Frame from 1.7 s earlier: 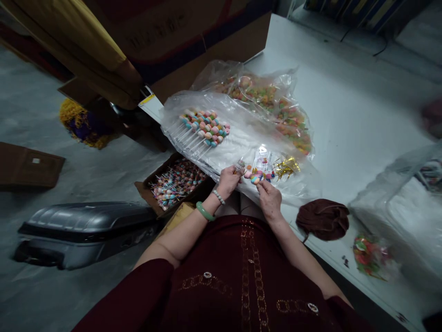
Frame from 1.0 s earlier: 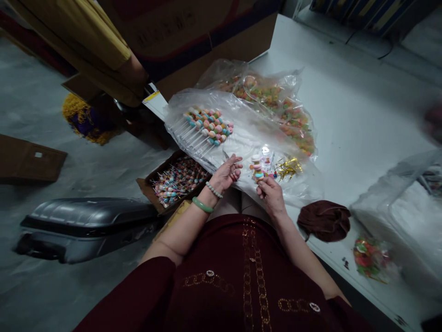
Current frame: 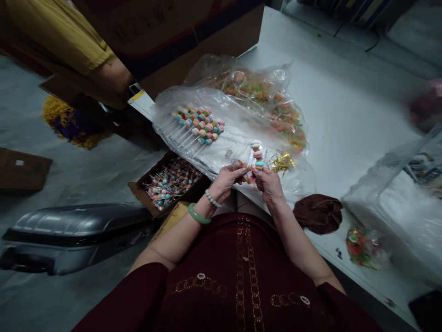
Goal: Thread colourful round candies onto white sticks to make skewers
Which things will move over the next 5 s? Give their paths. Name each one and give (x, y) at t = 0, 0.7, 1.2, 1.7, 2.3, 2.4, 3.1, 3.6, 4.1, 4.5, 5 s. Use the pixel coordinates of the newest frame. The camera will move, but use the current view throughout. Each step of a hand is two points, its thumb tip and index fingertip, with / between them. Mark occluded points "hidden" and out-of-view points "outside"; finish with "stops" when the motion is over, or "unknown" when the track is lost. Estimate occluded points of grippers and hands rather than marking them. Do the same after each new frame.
candy skewer with white, pink and blue candies: (258, 159) (258, 154) (258, 149) (264, 165) (254, 166) (254, 166) (266, 159) (256, 152) (263, 152) (258, 153) (261, 155)
clear printed candy wrapper: (241, 168) (234, 164) (241, 167) (234, 160) (229, 157) (229, 157) (223, 153) (241, 163) (236, 157) (237, 160) (234, 161)
left hand: (250, 169)/(248, 171) (251, 171)/(248, 174) (251, 167)/(248, 172) (233, 157)/(235, 161) (228, 157)/(236, 154) (229, 156)/(236, 155) (228, 151)/(230, 154) (246, 161)/(246, 160) (238, 158)/(239, 158) (245, 161)/(245, 162) (236, 157)/(237, 161)
right hand: (253, 171)/(255, 172) (250, 169)/(250, 167) (252, 165)/(254, 166) (269, 176)/(264, 176) (267, 180)/(263, 177) (266, 181)/(262, 177) (256, 175)/(256, 175) (247, 165)/(249, 169) (248, 165)/(251, 165) (250, 165)/(253, 169) (259, 168)/(255, 172)

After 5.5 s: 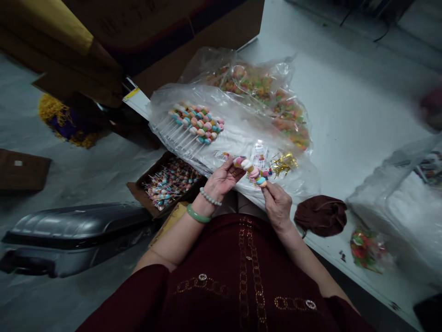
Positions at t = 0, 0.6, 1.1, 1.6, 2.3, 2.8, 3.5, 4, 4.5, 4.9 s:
candy skewer with white, pink and blue candies: (254, 172) (250, 176) (246, 179) (245, 175) (241, 175) (240, 173) (238, 174) (237, 169) (236, 166) (239, 169)
clear printed candy wrapper: (233, 160) (230, 156) (233, 158) (232, 159) (231, 161) (230, 163) (228, 163) (226, 155) (224, 153) (232, 159)
left hand: (232, 156)/(238, 157) (238, 160)/(237, 162) (238, 165)/(239, 166) (236, 162)/(236, 163) (236, 164)/(236, 169) (233, 163)/(234, 166) (230, 162)/(233, 170) (230, 157)/(231, 156) (232, 156)/(232, 161) (236, 159)/(236, 166)
right hand: (263, 187)/(259, 183) (261, 188)/(258, 187) (250, 191)/(249, 193) (253, 188)/(252, 189) (246, 185)/(246, 188) (247, 184)/(246, 187) (243, 184)/(244, 186) (244, 180)/(244, 183) (243, 177)/(241, 180) (244, 182)/(242, 184)

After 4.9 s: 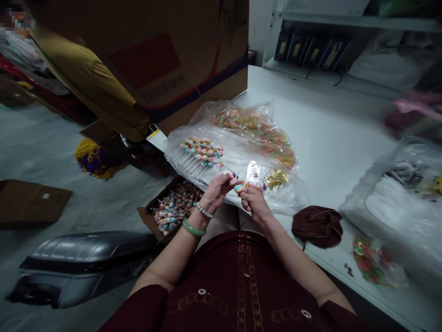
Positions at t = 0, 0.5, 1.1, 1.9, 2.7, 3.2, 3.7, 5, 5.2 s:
clear printed candy wrapper: (228, 174) (227, 174) (223, 174) (233, 162) (230, 175) (230, 174) (229, 177) (229, 178) (226, 180)
left hand: (230, 174)/(231, 180) (231, 175)/(233, 179) (229, 176)/(231, 182) (235, 172)/(237, 173) (232, 164)/(237, 172) (233, 167)/(239, 174) (227, 163)/(228, 165) (240, 183)/(242, 186) (236, 181)/(239, 186)
right hand: (239, 194)/(238, 196) (239, 195)/(239, 197) (240, 189)/(239, 192) (239, 184)/(241, 189) (238, 188)/(237, 192) (236, 191)/(240, 193) (238, 189)/(241, 193) (245, 194)/(240, 193) (236, 196)/(235, 192)

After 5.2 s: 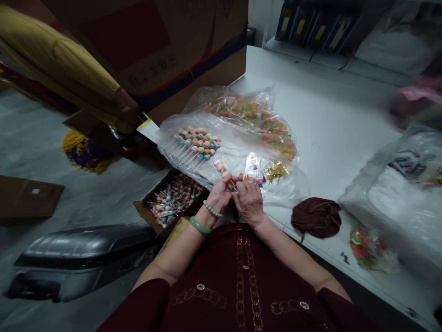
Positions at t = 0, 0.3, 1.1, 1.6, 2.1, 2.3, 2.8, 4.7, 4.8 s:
candy skewer with white, pink and blue candies: (226, 175) (226, 179) (239, 176) (237, 174) (248, 166) (256, 178) (257, 187) (251, 171) (239, 190)
clear printed candy wrapper: (224, 172) (224, 177) (240, 175) (238, 173) (249, 163) (258, 176) (259, 186) (253, 171) (239, 193)
gold twist tie: hidden hidden hidden (267, 172) (249, 177) hidden hidden (238, 174) hidden
left hand: (234, 173)/(238, 179) (238, 178)/(242, 179) (236, 185)/(233, 194) (234, 180)/(232, 188) (244, 175)/(247, 177) (250, 183)/(249, 189) (251, 190)/(247, 197) (231, 174)/(232, 179) (226, 177)/(237, 191)
right hand: (235, 189)/(234, 185) (234, 185)/(232, 189) (259, 174)/(257, 177) (269, 176)/(264, 175) (253, 179)/(252, 179) (251, 183)/(251, 184) (252, 199)/(251, 197) (237, 177)/(237, 185) (236, 184)/(238, 187)

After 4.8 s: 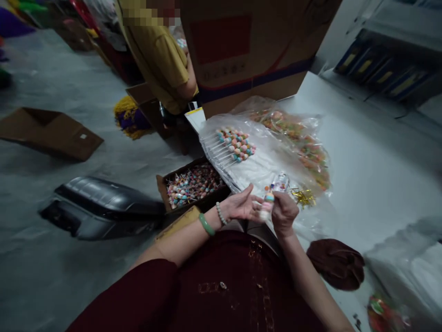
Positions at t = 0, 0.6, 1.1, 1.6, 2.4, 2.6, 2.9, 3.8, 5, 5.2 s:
candy skewer with white, pink and blue candies: (267, 203) (212, 191) hidden hidden hidden hidden hidden hidden hidden hidden
clear printed candy wrapper: (267, 206) (210, 191) hidden hidden hidden hidden hidden hidden hidden hidden
clear printed candy wrapper: hidden hidden (278, 187) (282, 187) (208, 160) (206, 163) (205, 164) (228, 170) (236, 181) (235, 183)
candy skewer with white, orange and green candies: hidden hidden hidden hidden (240, 153) (238, 152) (244, 156) (255, 148) (249, 191) (250, 193)
left hand: (261, 186)/(265, 203) (210, 201)/(211, 198) (259, 201)/(260, 202) (280, 186)/(277, 189) (221, 161)/(217, 170) (217, 165)/(215, 169) (219, 167)/(218, 169) (234, 175)/(231, 169) (245, 177)/(244, 177) (245, 178)/(244, 178)
right hand: (267, 196)/(267, 200) (251, 200)/(250, 206) (284, 195)/(281, 195) (280, 196)/(282, 193) (229, 155)/(231, 158) (226, 151)/(228, 154) (236, 170)/(239, 175) (254, 149)/(253, 152) (260, 205)/(256, 203) (260, 206)/(257, 204)

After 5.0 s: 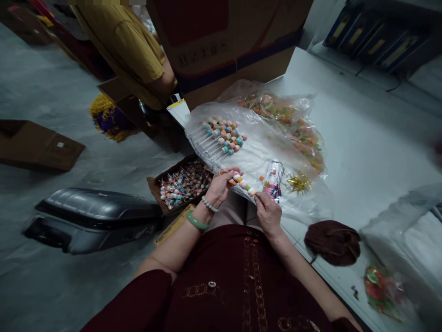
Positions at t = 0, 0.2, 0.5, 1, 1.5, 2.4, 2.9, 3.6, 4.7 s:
clear printed candy wrapper: (229, 176) (228, 179) (228, 178) (231, 179) (240, 181) (272, 191) (344, 216) (285, 211) (280, 210)
candy skewer with white, orange and green candies: (244, 184) (245, 186) (244, 186) (242, 186) (244, 190) (308, 183) (397, 237) (311, 216) (300, 207)
left hand: (237, 171)/(237, 170) (238, 172)/(237, 172) (238, 173)/(237, 172) (240, 173)/(240, 175) (248, 175)/(246, 176) (272, 191)/(270, 187) (328, 237)/(322, 239) (295, 212)/(291, 212) (290, 208)/(284, 211)
right hand: (256, 197)/(252, 195) (256, 198)/(253, 196) (255, 198)/(251, 197) (248, 197)/(245, 198) (244, 200)/(241, 202) (291, 193)/(292, 200) (363, 235)/(368, 247) (297, 228)/(297, 228) (288, 217)/(285, 216)

